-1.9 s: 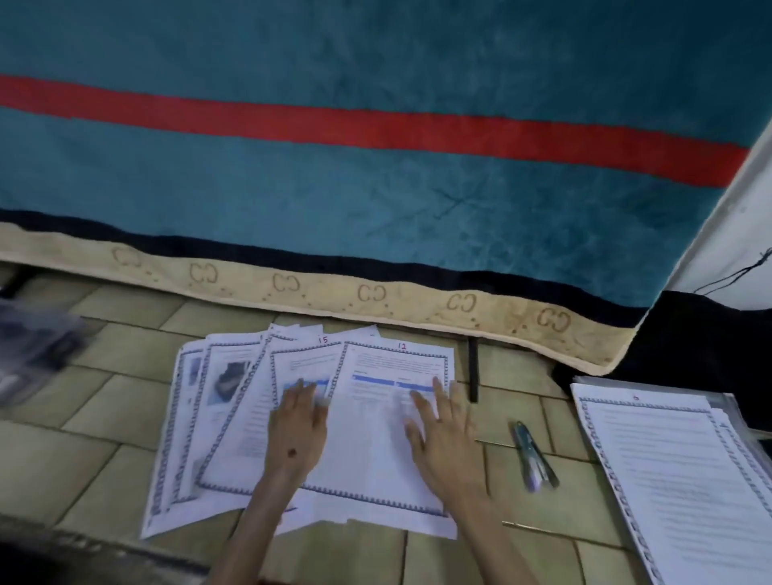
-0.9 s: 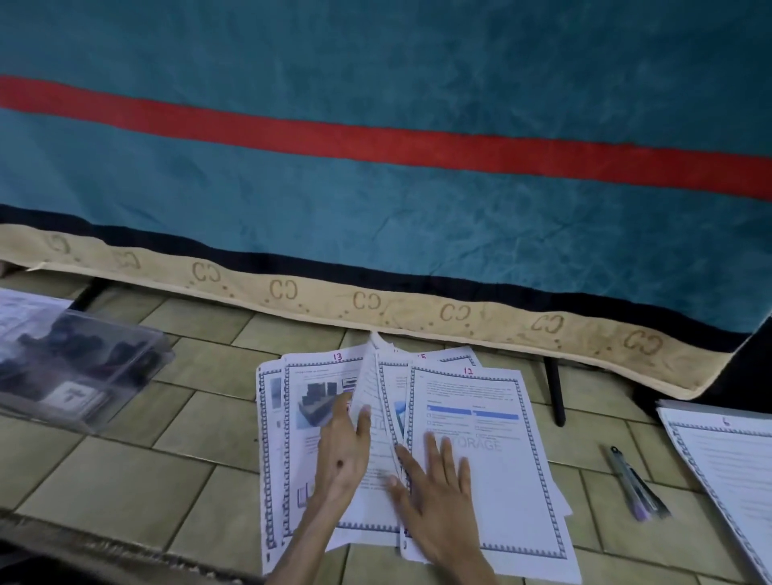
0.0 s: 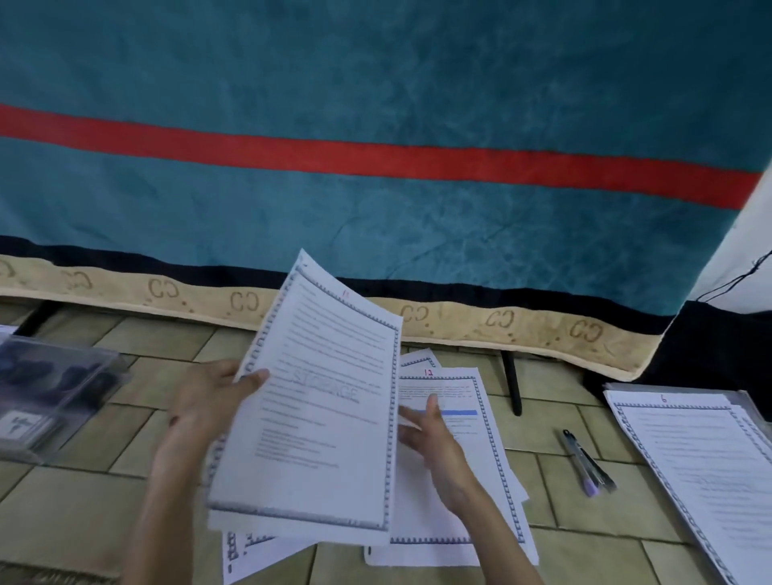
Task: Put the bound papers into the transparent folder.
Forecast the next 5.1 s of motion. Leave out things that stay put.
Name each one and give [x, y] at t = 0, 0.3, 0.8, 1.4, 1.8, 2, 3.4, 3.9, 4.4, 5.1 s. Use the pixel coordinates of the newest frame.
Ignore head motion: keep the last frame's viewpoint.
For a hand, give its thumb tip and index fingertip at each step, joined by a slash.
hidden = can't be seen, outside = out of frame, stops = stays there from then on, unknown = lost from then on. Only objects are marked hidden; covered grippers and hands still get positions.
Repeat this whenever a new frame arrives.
printed paper set numbered 11–15: [320, 410] [449, 451] [455, 451] [459, 450] [431, 462] [436, 461] [447, 455] [542, 413] [507, 422] [428, 458]
left hand: [265, 371]/[267, 371] [402, 435]/[393, 425] [379, 431]/[372, 426] [382, 415]/[383, 418] [268, 429]/[261, 436] [235, 375]/[234, 372] [245, 413]/[237, 424] [296, 342]/[301, 342] [373, 408]/[371, 419] [386, 475]/[384, 451]
right hand: [423, 398]/[386, 411] [490, 445]/[491, 438] [501, 445]/[503, 448] [492, 454]/[499, 436] [475, 462]/[477, 442] [477, 456]/[479, 442] [485, 454]/[488, 436] [567, 428]/[557, 417] [539, 409]/[535, 401] [464, 474]/[471, 434]

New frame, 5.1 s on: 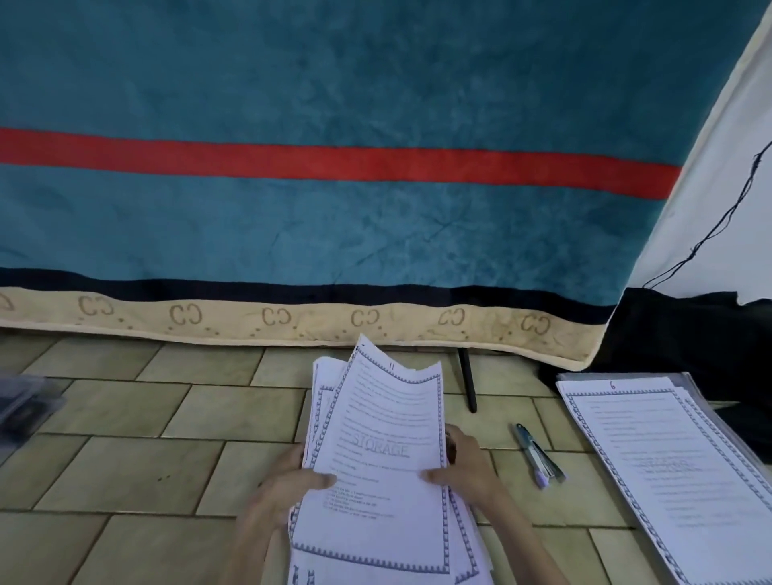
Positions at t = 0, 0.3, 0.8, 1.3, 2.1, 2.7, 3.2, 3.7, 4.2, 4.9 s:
printed paper set numbered 11–15: [380, 464] [395, 441] [429, 353] [416, 379] [414, 378] [415, 379] [422, 429] [431, 463] [443, 472] [494, 487]
small teal and purple stapler: [537, 456] [537, 456] [537, 456] [537, 456] [537, 456] [537, 456] [537, 456] [526, 441] [564, 414] [507, 323]
left hand: [336, 486]/[335, 461] [350, 462]/[345, 429] [379, 386]/[364, 361] [376, 406]/[366, 399] [378, 427]/[377, 422] [380, 443]/[374, 442] [388, 460]/[391, 448] [397, 419]/[398, 417] [422, 425]/[411, 419] [473, 435]/[481, 425]
right hand: [417, 477]/[425, 436] [438, 427]/[441, 405] [453, 382]/[470, 364] [442, 420]/[452, 403] [433, 430]/[447, 415] [436, 438]/[448, 423] [445, 472]/[461, 464] [504, 432]/[504, 461] [566, 395]/[554, 424] [530, 295]/[510, 321]

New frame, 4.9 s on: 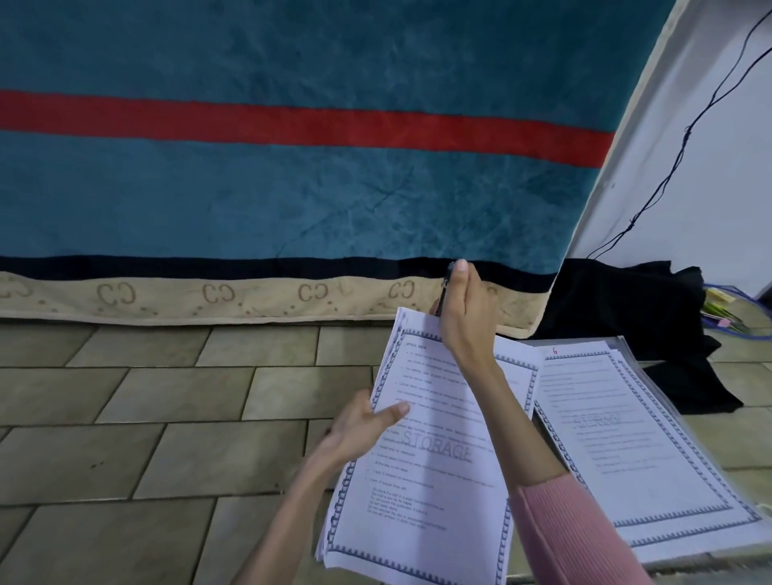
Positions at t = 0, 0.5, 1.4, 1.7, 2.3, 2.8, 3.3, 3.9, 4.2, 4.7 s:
printed paper set numbered 11–15: [432, 449] [440, 454] [434, 453] [380, 453] [366, 452] [366, 452] [366, 452] [366, 452] [366, 452] [361, 445]
bound paper stack numbered 6: [621, 437] [621, 437] [621, 437] [621, 437] [621, 437] [591, 440] [619, 452] [413, 423] [373, 447] [363, 436]
small teal and purple stapler: [445, 291] [428, 297] [434, 292] [493, 368] [493, 425] stops
left hand: [412, 401]/[420, 391] [421, 408]/[431, 398] [411, 411]/[418, 400] [348, 418]/[346, 410] [419, 400]/[412, 381] [540, 448]/[528, 438] [569, 438]/[541, 416] [361, 403]/[356, 393] [320, 434]/[311, 431] [316, 412]/[305, 401]
right hand: [464, 261]/[447, 289] [447, 254]/[439, 298] [465, 254]/[429, 277] [487, 357]/[488, 363] [542, 377]/[552, 371] [631, 411]/[678, 422] [654, 443]/[645, 435] [452, 405]/[436, 386] [413, 419]/[412, 404] [396, 409]/[400, 382]

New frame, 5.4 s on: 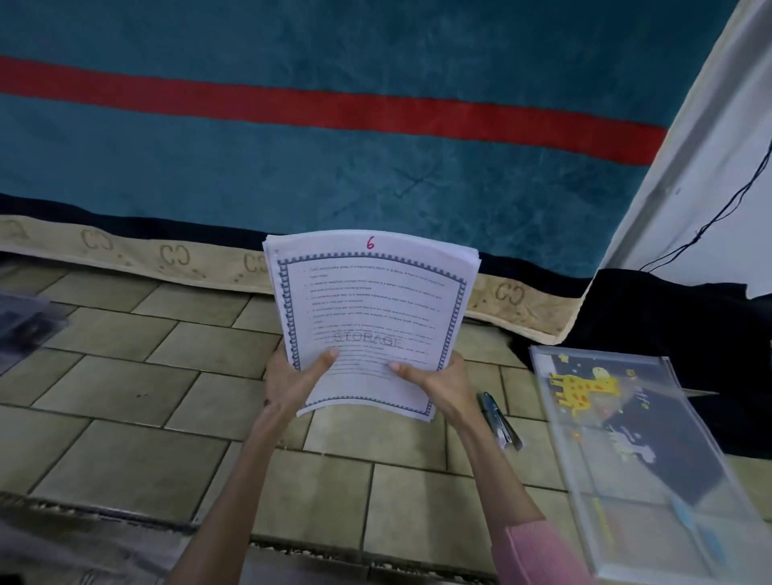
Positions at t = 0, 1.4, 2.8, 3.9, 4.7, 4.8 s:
printed paper set numbered 11–15: [368, 332] [362, 427] hidden [359, 427] [434, 425] [441, 427]
bound paper stack numbered 6: [368, 326] [362, 425] [353, 422] [359, 425] [433, 423] [440, 424]
transparent zip folder with giraffe print: [645, 458] [645, 458] [332, 398] [258, 416] [236, 415] [238, 414]
left hand: [339, 352]/[324, 334] [341, 416]/[293, 376] [273, 363]/[270, 358] [308, 388]/[288, 364] [341, 408]/[323, 372] [340, 408]/[324, 374]
right hand: [393, 369]/[405, 343] [426, 396]/[424, 389] [418, 387]/[415, 386] [397, 406]/[402, 400] [465, 418]/[461, 405] [471, 420]/[467, 405]

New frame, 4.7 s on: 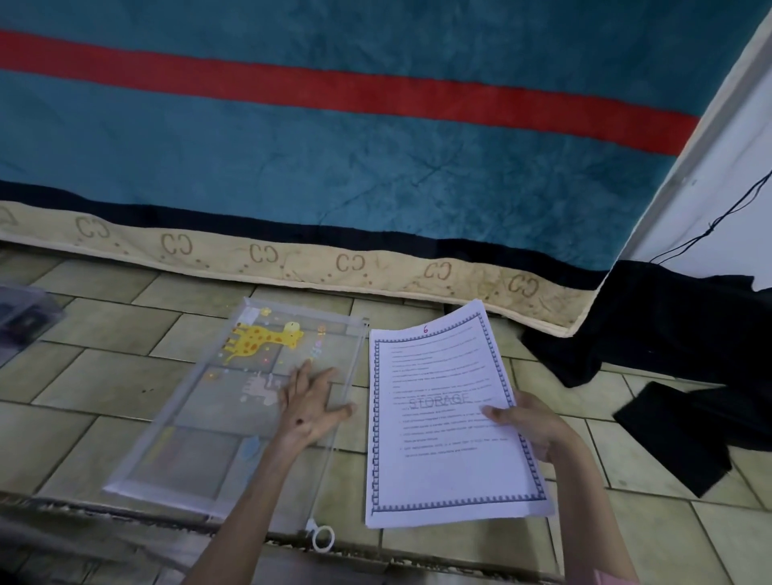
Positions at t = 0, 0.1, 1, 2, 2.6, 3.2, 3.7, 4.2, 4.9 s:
printed paper set numbered 11–15: [449, 420] [455, 421] [459, 448] [407, 432] [377, 396] [359, 407] [335, 421] [353, 395] [382, 341]
bound paper stack numbered 6: [449, 417] [455, 419] [459, 449] [407, 431] [376, 396] [358, 406] [334, 420] [352, 395] [380, 341]
transparent zip folder with giraffe print: [247, 410] [250, 410] [246, 398] [228, 406] [222, 415] [235, 418] [291, 423] [354, 398] [380, 339]
left hand: [354, 403]/[334, 365] [352, 402]/[335, 367] [317, 395]/[318, 385] [298, 384]/[321, 382] [292, 396]/[315, 373] [322, 400]/[332, 381] [221, 374]/[213, 396] [230, 341]/[226, 353] [287, 274]/[283, 273]
right hand: [480, 413]/[475, 398] [486, 414]/[481, 399] [498, 441]/[477, 421] [433, 410]/[428, 401] [414, 412]/[408, 405] [398, 410]/[391, 401] [399, 385]/[363, 399] [392, 374]/[378, 367] [402, 305]/[409, 298]

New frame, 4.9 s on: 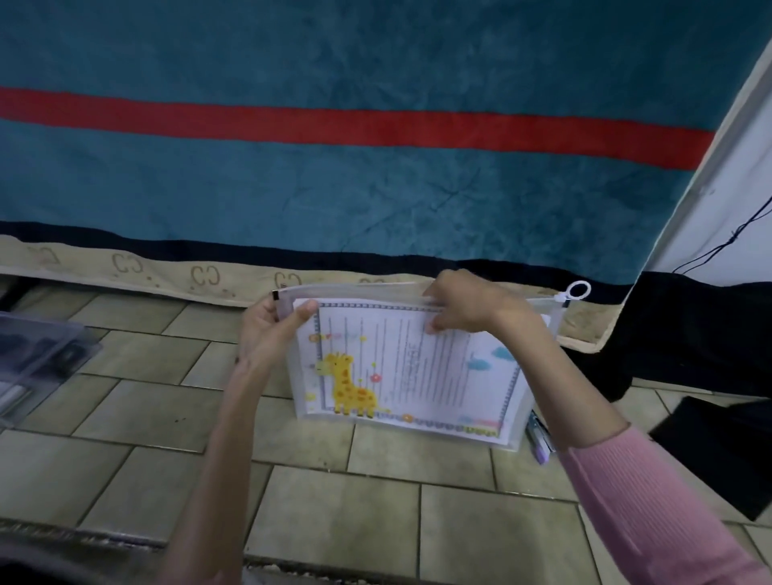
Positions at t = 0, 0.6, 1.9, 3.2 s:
printed paper set numbered 11–15: [410, 365] [413, 365] [414, 366] [400, 452]
bound paper stack numbered 6: [410, 365] [413, 365] [414, 366] [400, 452]
transparent zip folder with giraffe print: [410, 364] [410, 361] [414, 363] [394, 452]
left hand: [316, 302]/[312, 302] [288, 294]/[305, 300] [343, 263]/[337, 258] [337, 418]/[321, 391]
right hand: [429, 329]/[435, 321] [560, 303]/[541, 304] [559, 308]/[553, 304] [478, 438]/[487, 409]

